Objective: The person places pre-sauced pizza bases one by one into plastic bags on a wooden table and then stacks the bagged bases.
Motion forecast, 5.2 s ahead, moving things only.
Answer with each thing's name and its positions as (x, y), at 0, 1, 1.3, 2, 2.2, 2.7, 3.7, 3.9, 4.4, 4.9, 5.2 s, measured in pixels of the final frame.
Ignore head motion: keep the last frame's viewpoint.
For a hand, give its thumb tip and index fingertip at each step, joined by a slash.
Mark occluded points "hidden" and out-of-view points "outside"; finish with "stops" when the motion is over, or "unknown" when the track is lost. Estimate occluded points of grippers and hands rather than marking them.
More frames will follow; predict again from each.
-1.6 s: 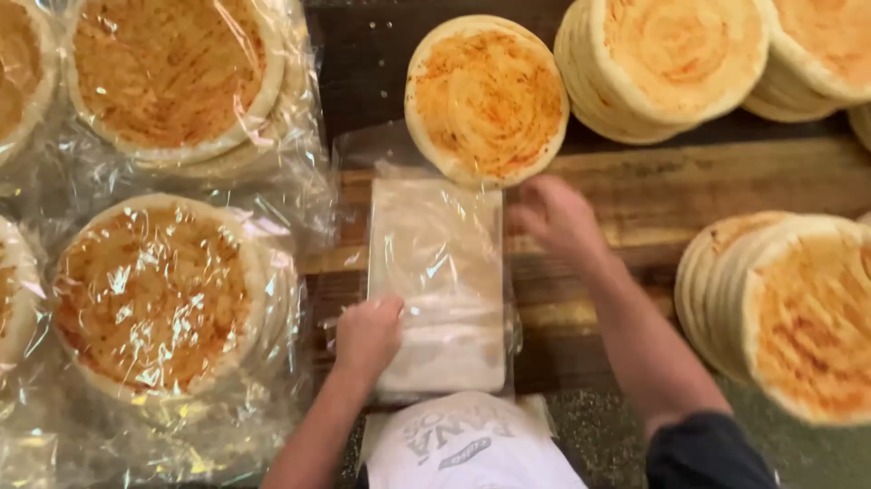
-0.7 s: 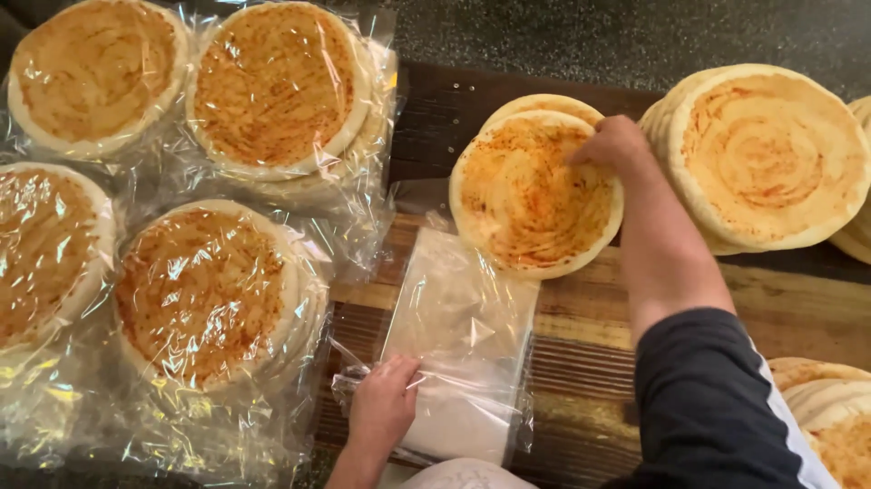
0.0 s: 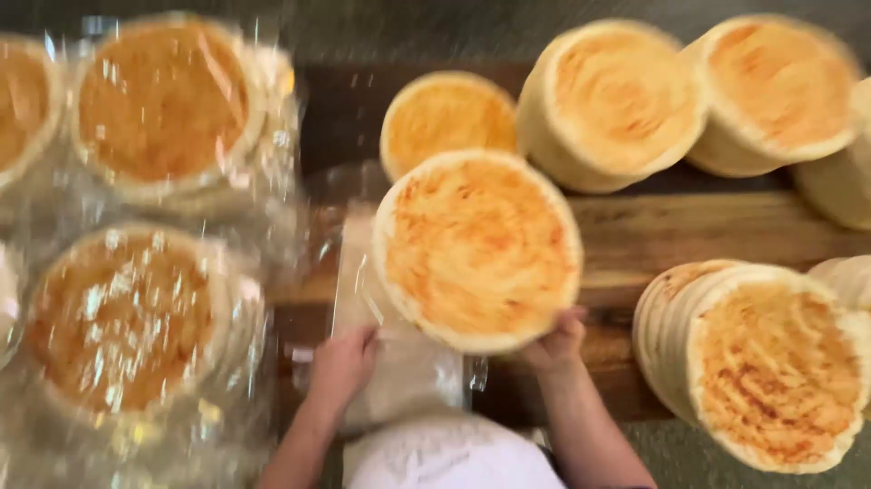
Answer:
sauced pizza base: (478, 251) (451, 384) (428, 381) (428, 381) (428, 381) (423, 379) (422, 378) (422, 378) (424, 376) (450, 364) (428, 368)
clear plastic bag: (388, 272) (411, 236) (407, 230) (404, 237) (399, 236) (391, 242) (399, 247) (400, 248) (403, 229) stops
left hand: (372, 342)/(377, 336) (425, 299)/(425, 297) (411, 318)/(413, 319) (358, 303)/(359, 302) (360, 304)/(361, 305) (377, 308)/(379, 310) (322, 322)/(317, 326) (327, 333)/(320, 336) (383, 287)/(385, 291) (388, 288)/(397, 288) (396, 310)/(393, 310)
right hand: (573, 311)/(528, 273) (509, 424)/(514, 401) (483, 346)/(549, 304) (493, 292)/(496, 292) (461, 338)/(494, 279) (443, 316)/(467, 264) (500, 289)/(504, 294) (462, 324)/(482, 273) (461, 349)/(482, 313) (512, 369)/(514, 355) (467, 308)/(494, 272)

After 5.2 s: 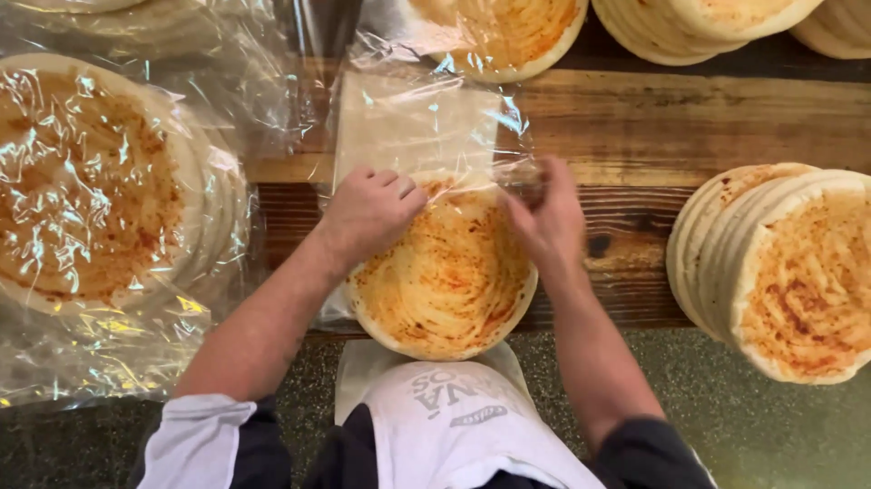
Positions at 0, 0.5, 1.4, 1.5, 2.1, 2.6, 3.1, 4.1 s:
sauced pizza base: (442, 272) (442, 272) (541, 264) (469, 242) (75, 175) stops
clear plastic bag: (429, 102) (432, 135) (521, 219) (455, 187) (92, 223) stops
pack of plastic bags: (412, 177) (412, 177) (412, 177) (412, 177) (412, 177) (412, 177) (436, 199) (430, 199)
left hand: (412, 202)/(408, 201) (348, 245)/(348, 243) (175, 192)/(192, 266) (12, 65)/outside (31, 391)/outside (236, 258)/(186, 206) (482, 279)/(483, 267) (425, 327)/(401, 271)
right hand: (497, 204)/(537, 162) (538, 239)/(534, 237) (832, 78)/(820, 129) (762, 5)/(788, 18) (237, 206)/(268, 175) (384, 247)/(403, 211) (571, 203)/(567, 210) (456, 296)/(471, 283)

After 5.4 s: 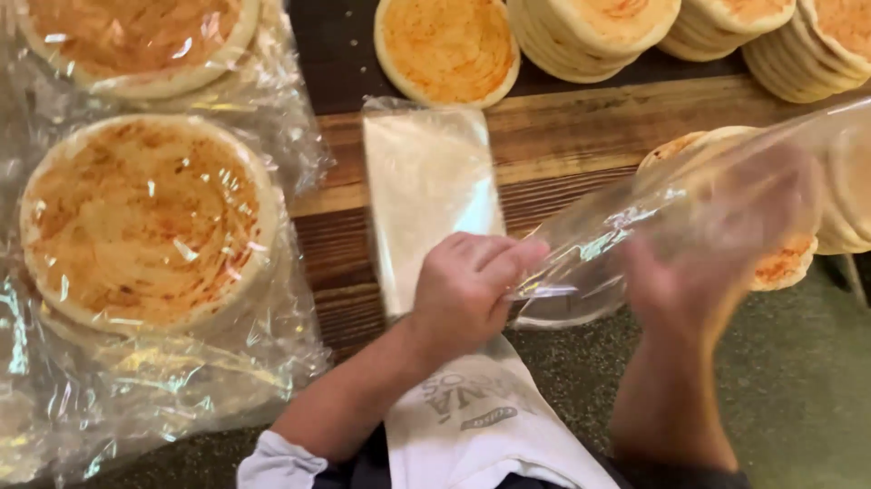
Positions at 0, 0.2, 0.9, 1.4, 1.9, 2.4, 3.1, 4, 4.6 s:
clear plastic bag: (667, 224) (538, 237) (477, 192) (464, 196) (440, 199) (492, 176) (459, 173) (426, 192) (412, 187)
left hand: (512, 257)/(546, 254) (484, 190)/(505, 172) (516, 204)/(513, 203) (494, 242)/(479, 205) (499, 221)/(499, 220) (565, 172)/(567, 158) (372, 122)/(370, 119) (396, 239)/(406, 234) (427, 240)/(432, 229)
right hand: (642, 218)/(793, 172) (627, 174)/(638, 168) (553, 214)/(572, 239) (560, 226)/(557, 226) (517, 218)/(521, 243) (544, 177)/(552, 136) (555, 172)/(578, 197) (513, 228)/(496, 203) (464, 6)/outside

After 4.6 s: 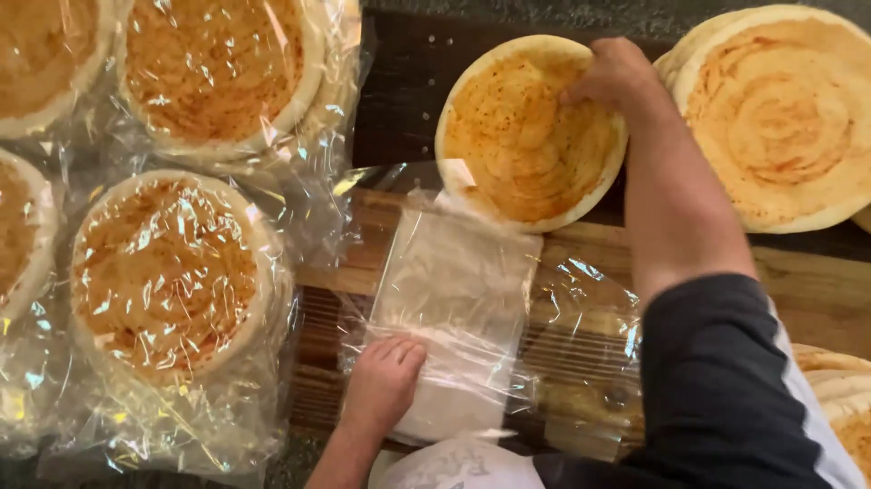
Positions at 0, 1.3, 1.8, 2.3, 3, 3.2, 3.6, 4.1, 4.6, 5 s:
sauced pizza base: (531, 133) (454, 374) (452, 383) (146, 203) (127, 256) stops
clear plastic bag: (442, 272) (453, 233) (461, 371) (224, 222) (146, 294) stops
clear plastic bag: (565, 326) (565, 326) (565, 326) (565, 326) (565, 326) (565, 326) (565, 326) (508, 284) (470, 290) (446, 323)
left hand: (413, 362)/(422, 352) (349, 334)/(344, 329) (318, 454)/(347, 433) outside (198, 420)/(156, 384) (420, 447)/(427, 402) (522, 398)/(533, 361) (522, 415)/(524, 377) (502, 347)/(502, 346) (545, 400)/(540, 389)
right hand: (560, 100)/(593, 73) (535, 321)/(543, 320) outside (613, 211)/(620, 213) (452, 361)/(474, 335) (518, 327)/(561, 320) (581, 403)/(581, 397) (573, 375)/(570, 367) (540, 379)/(533, 402) (504, 402)/(548, 383)

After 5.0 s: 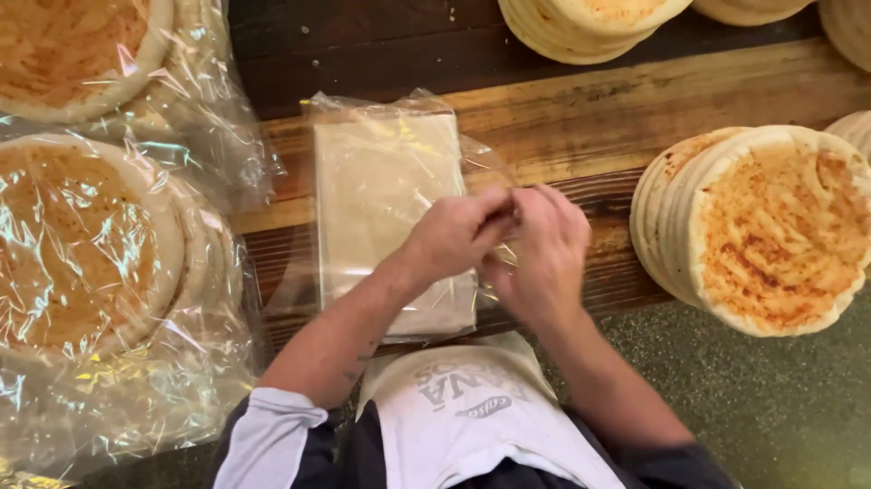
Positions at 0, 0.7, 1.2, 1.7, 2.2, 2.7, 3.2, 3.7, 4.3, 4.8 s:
sauced pizza base: (785, 234) (785, 234) (785, 234) (761, 273) (486, 273) (486, 273) (557, 250) outside (328, 26) (328, 26)
clear plastic bag: (415, 217) (428, 166) (425, 125) (433, 134) (424, 102) (463, 137) (528, 274) outside (330, 55) (330, 55)
pack of plastic bags: (395, 224) (395, 224) (395, 224) (395, 224) (395, 224) (395, 224) (395, 224) (395, 224) (417, 229) (518, 174)
left hand: (516, 220)/(510, 215) (402, 229)/(405, 231) (458, 222)/(470, 218) (494, 196)/(493, 203) (474, 213)/(474, 210) (402, 265)/(391, 265) (394, 375)/(415, 359) outside/(159, 15) (365, 259)/(359, 257) (490, 230)/(471, 194)
right hand: (485, 246)/(512, 195) (528, 293)/(529, 286) (808, 196)/outside (860, 294)/outside (531, 232)/(591, 179) (570, 238)/(572, 236) (824, 384)/(783, 329) outside (467, 253)/(488, 247) (584, 181)/(592, 182)

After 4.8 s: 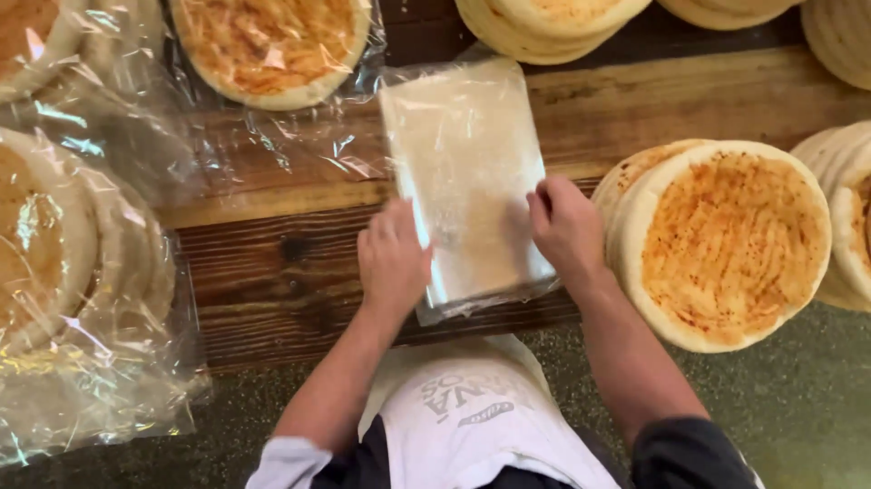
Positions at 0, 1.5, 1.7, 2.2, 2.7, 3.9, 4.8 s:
clear plastic bag: hidden (538, 432) (430, 297) (399, 173) (403, 175) (387, 180) (404, 147)
pack of plastic bags: (467, 183) (446, 184) stops
left hand: (431, 242)/(409, 205) (402, 325)/(449, 310) (377, 225)/(408, 192) (474, 249)/(469, 247) (513, 226)/(510, 229) (434, 248)/(437, 222) (412, 186)/(411, 178)
right hand: (529, 196)/(538, 198) (767, 372)/(869, 468) (623, 294)/(672, 264) (505, 229)/(505, 244) (478, 263)/(477, 252) (472, 231)/(470, 222) (708, 186)/(777, 152)

